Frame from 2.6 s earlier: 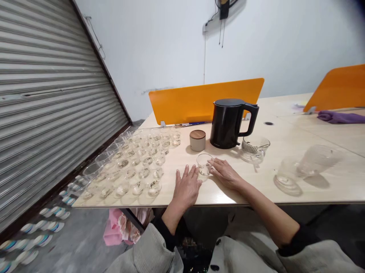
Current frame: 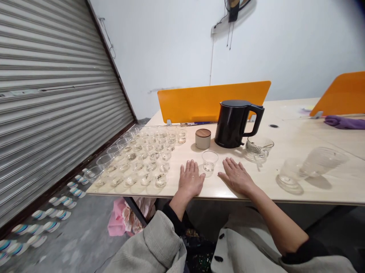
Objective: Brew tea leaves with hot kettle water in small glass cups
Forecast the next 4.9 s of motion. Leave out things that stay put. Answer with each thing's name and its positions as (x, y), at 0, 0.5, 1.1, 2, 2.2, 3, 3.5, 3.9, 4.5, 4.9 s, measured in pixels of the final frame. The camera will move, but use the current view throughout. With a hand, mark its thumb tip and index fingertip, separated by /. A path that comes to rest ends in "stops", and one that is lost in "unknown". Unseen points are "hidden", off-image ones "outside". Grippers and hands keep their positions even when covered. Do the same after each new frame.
clear plastic cup: (209, 162) (209, 162) (209, 162) (201, 158) (187, 150) (183, 146) (181, 144) stops
clear plastic cup: (291, 171) (291, 171) (291, 171) (291, 171) (291, 171) (291, 171) (291, 171) (291, 171) (293, 172) (309, 156)
right hand: (219, 173)/(223, 162) (219, 173)/(223, 162) (219, 173)/(223, 162) (199, 159)/(203, 152) (186, 150)/(192, 146) unknown

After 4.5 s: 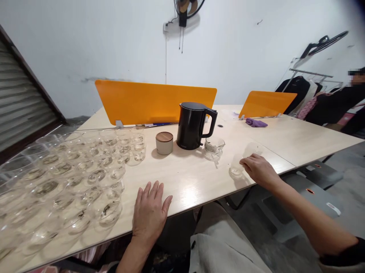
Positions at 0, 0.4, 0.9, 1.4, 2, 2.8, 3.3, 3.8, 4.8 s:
clear plastic cup: (238, 164) (249, 151) (177, 166) (170, 160) (177, 158) (168, 171) (166, 161) stops
left hand: (168, 196)/(163, 185) (168, 195)/(163, 184) (168, 194)/(163, 183) (169, 193)/(165, 181) (180, 178)/(178, 170) (169, 166)/(162, 158) (159, 177)/(156, 168) (160, 177)/(160, 169) (166, 181)/(165, 170)
right hand: (243, 164)/(240, 166) (256, 152)/(252, 152) (184, 163)/(183, 166) (175, 158)/(174, 162) (182, 158)/(181, 161) (174, 168)/(172, 172) (173, 159)/(173, 165) (174, 160)/(169, 162) (159, 141)/(166, 126)

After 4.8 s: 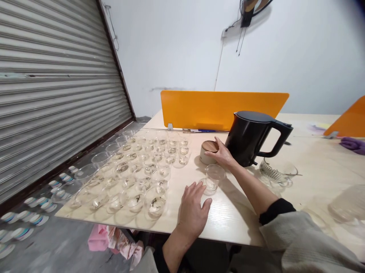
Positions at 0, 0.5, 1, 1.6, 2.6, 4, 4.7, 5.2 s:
beige ceramic tea canister: (208, 155) (222, 151) (229, 208) (221, 207) (227, 208) stops
round wooden lid: (210, 146) (225, 142) (238, 200) (226, 199) (257, 192) (259, 206) stops
long gold spoon: (283, 175) (283, 175) (283, 175) (283, 175) (283, 175) (318, 185) (245, 215) (254, 200)
left hand: (207, 198)/(207, 186) (205, 196)/(205, 185) (233, 238)/(216, 191) (235, 223)/(216, 188) (234, 227)/(216, 189) stops
right hand: (204, 152)/(213, 137) (217, 148)/(227, 134) (230, 210)/(235, 179) (215, 210)/(220, 180) (249, 199)/(252, 178) (342, 203)/(328, 184) (256, 225)/(243, 217) (273, 201)/(266, 199)

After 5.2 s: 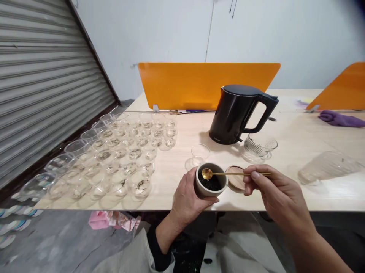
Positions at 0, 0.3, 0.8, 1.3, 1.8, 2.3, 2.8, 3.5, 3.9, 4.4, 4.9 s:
long gold spoon: (234, 174) (234, 169) (233, 159) (219, 150) (217, 148) (276, 141) (266, 147) stops
right hand: (252, 173)/(246, 172) (253, 166)/(249, 166) (251, 159)/(250, 157) (231, 151)/(227, 150) (229, 152)/(223, 150) (286, 145)/(279, 142) (269, 147)/(272, 144) (209, 194)/(216, 162) (210, 194)/(219, 163) (230, 183)/(233, 159) (230, 182)/(233, 156)

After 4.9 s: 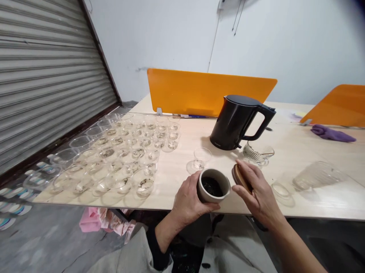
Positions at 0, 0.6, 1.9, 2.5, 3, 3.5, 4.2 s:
beige ceramic tea canister: (213, 188) (207, 187) (196, 136) stops
round wooden lid: (241, 178) (209, 182) (198, 126) (200, 127) stops
black electric kettle: (234, 122) (234, 122) (234, 122) (234, 122) (234, 126) (235, 129) (256, 166)
left hand: (218, 206)/(205, 172) (219, 202)/(205, 171) (209, 202)/(204, 187) (209, 202)/(204, 185) (207, 201)/(205, 185) (208, 200)/(204, 187) (217, 196)/(207, 172)
right hand: (231, 184)/(234, 159) (199, 192)/(198, 164) (191, 133)/(192, 122) (203, 125)/(205, 111) unknown

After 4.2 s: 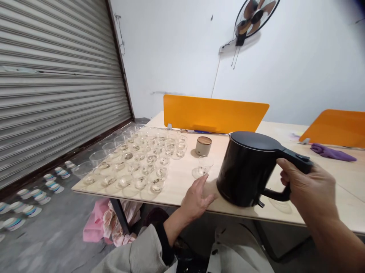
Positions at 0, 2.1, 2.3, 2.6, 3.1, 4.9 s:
black electric kettle: (248, 169) (253, 180) (251, 179) stops
left hand: (217, 195)/(209, 175) (241, 188)/(235, 180) (240, 187)/(235, 181) stops

